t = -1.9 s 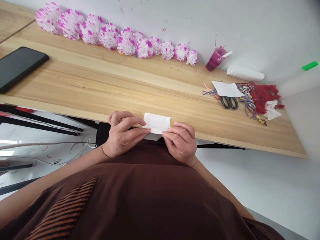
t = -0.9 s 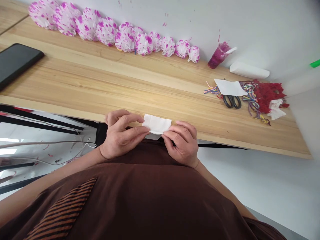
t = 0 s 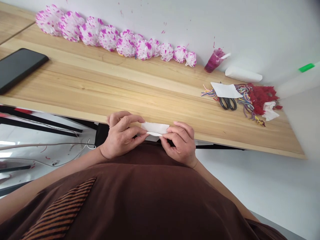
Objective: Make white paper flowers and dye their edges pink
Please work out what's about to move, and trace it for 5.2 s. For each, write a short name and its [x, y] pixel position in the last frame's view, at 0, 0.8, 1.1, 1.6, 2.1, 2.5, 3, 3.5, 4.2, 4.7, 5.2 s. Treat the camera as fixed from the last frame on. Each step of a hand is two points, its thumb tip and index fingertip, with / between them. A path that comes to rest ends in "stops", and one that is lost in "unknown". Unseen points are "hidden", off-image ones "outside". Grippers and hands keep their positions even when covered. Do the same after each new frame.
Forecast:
left hand: [146, 131]/[144, 133] [146, 132]/[143, 132] [146, 132]/[142, 132] [144, 131]/[149, 130] [143, 130]/[150, 130] [144, 132]/[147, 131] [144, 132]/[142, 133] [144, 130]/[149, 130] [144, 132]/[141, 134] [144, 131]/[149, 129] [150, 122]/[150, 122]
right hand: [164, 134]/[164, 138] [163, 134]/[164, 138] [164, 135]/[166, 139] [164, 134]/[163, 133] [164, 134]/[163, 132] [163, 135]/[162, 136] [164, 135]/[166, 138] [164, 134]/[163, 134] [165, 134]/[166, 138] [164, 134]/[162, 133] [167, 126]/[165, 127]

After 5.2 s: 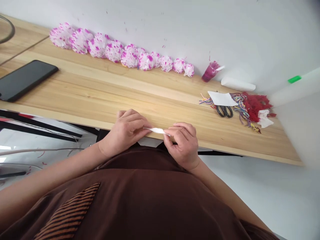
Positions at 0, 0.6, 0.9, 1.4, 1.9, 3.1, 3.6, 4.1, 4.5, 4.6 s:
folded white tissue paper: [157, 131] [164, 108] [166, 97] [167, 95] [166, 94] [166, 93] [165, 94] [162, 80] [164, 79] [165, 78]
small bunch of yellow and purple yarn: [206, 100] [206, 100] [206, 100] [206, 100] [206, 100] [206, 100] [206, 100] [206, 101] [199, 98] [198, 97]
left hand: [151, 128]/[151, 129] [159, 103]/[158, 107] [164, 93]/[163, 96] [164, 92]/[163, 94] [164, 92]/[165, 93] [164, 91]/[162, 94] [161, 92]/[160, 94] [159, 81]/[155, 83] [161, 81]/[157, 83] [162, 81]/[157, 84]
right hand: [167, 133]/[165, 133] [166, 109]/[164, 106] [167, 97]/[166, 96] [165, 95]/[164, 95] [167, 94]/[168, 96] [170, 94]/[169, 94] [169, 96]/[169, 97] [208, 104]/[204, 103] [200, 100]/[199, 101] [196, 95]/[196, 97]

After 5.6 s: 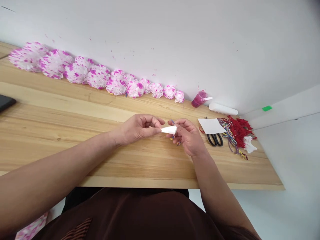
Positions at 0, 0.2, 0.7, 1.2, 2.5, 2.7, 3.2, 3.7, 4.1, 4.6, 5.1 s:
folded white tissue paper: [166, 130] [168, 134] [163, 124] [160, 120] [154, 105] [152, 100] [159, 120] [157, 120] [161, 140] [158, 117] [157, 123]
blue yarn strand: hidden [162, 127] [158, 131] [157, 128] [155, 121] [156, 127] [154, 127] [154, 129] [160, 133] [154, 122] [156, 126]
small bunch of yellow and purple yarn: [174, 137] [165, 139] [157, 135] [163, 134] [194, 130] stops
left hand: [163, 131]/[160, 131] [165, 136]/[162, 136] [161, 126]/[157, 125] [159, 124]/[153, 124] [153, 108]/[147, 111] [151, 105]/[145, 108] [157, 122]/[152, 122] [147, 120]/[150, 120] [153, 135]/[155, 138] [157, 119]/[152, 120] [148, 123]/[151, 124]
right hand: [173, 125]/[174, 125] [163, 130]/[164, 129] [161, 134]/[159, 131] [164, 130]/[161, 133] [158, 126]/[160, 131] [158, 128]/[159, 134] [156, 130]/[157, 133] [159, 132]/[160, 136] [166, 126]/[166, 130] [153, 133]/[154, 139] [163, 133]/[156, 134]

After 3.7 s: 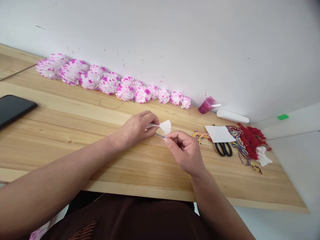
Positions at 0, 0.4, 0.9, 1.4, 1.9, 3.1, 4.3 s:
folded white tissue paper: [162, 127] [166, 147] [164, 124] [162, 130] [168, 133] [169, 130] [162, 132]
blue yarn strand: [160, 135] [166, 140] [160, 129] [161, 133] [164, 133] [164, 131] [156, 130]
left hand: [153, 126]/[156, 126] [159, 142]/[161, 145] [163, 126]/[158, 126] [154, 129]/[156, 130] [166, 132]/[161, 132] [164, 129]/[161, 129] [165, 138]/[166, 132]
right hand: [165, 139]/[166, 144] [172, 133]/[172, 137] [159, 140]/[160, 146] [169, 140]/[161, 140] [160, 138]/[161, 144] [166, 132]/[167, 134] [163, 134]/[163, 138]

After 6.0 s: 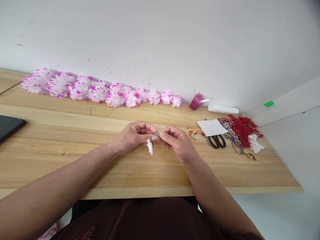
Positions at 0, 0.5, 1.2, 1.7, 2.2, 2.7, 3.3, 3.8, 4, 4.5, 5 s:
folded white tissue paper: [150, 146] [151, 148] [153, 141] [153, 145] [152, 142] [146, 135] [142, 124] [138, 127] [135, 129] [149, 145] [153, 145]
blue yarn strand: [158, 135] [160, 137] [149, 130] [152, 136] [155, 135] [154, 132] [148, 136] [144, 135] [141, 135] [148, 135] [156, 136]
left hand: [160, 138]/[155, 133] [159, 141]/[158, 139] [157, 135]/[147, 133] [156, 139]/[148, 137] [155, 136]/[147, 134] [152, 131]/[147, 129] [148, 119]/[141, 119] [148, 119]/[138, 118] [148, 119]/[138, 119] [158, 128]/[150, 130] [159, 138]/[155, 139]
right hand: [159, 133]/[163, 139] [161, 132]/[165, 140] [154, 141]/[157, 150] [154, 136]/[155, 136] [158, 133]/[160, 135] [161, 135]/[163, 138] [153, 144]/[155, 146] [149, 139]/[151, 142] [146, 142]/[149, 146] [147, 138]/[149, 139] [158, 128]/[160, 131]

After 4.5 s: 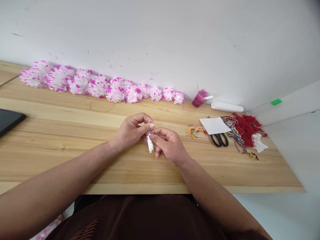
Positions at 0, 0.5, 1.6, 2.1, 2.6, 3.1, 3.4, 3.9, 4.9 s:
folded white tissue paper: [150, 143] [154, 143] [156, 145] [157, 148] [155, 142] [157, 141] [157, 142] [157, 140] [156, 137]
blue yarn strand: [150, 132] [158, 133] [153, 138] [159, 132] [150, 128] [150, 128] [148, 137] [150, 133] [150, 133]
left hand: [159, 125]/[151, 127] [160, 136]/[156, 136] [160, 136]/[157, 135] [160, 142]/[157, 141] [158, 138]/[151, 133] [155, 136]/[150, 136] [157, 135]/[151, 135] [158, 130]/[151, 130] [153, 127]/[150, 127]
right hand: [148, 135]/[151, 136] [160, 125]/[161, 128] [165, 123]/[165, 125] [163, 129]/[162, 122] [157, 138]/[157, 140] [154, 134]/[154, 134] [155, 135]/[158, 136] [157, 132]/[160, 135] [147, 141]/[155, 129]

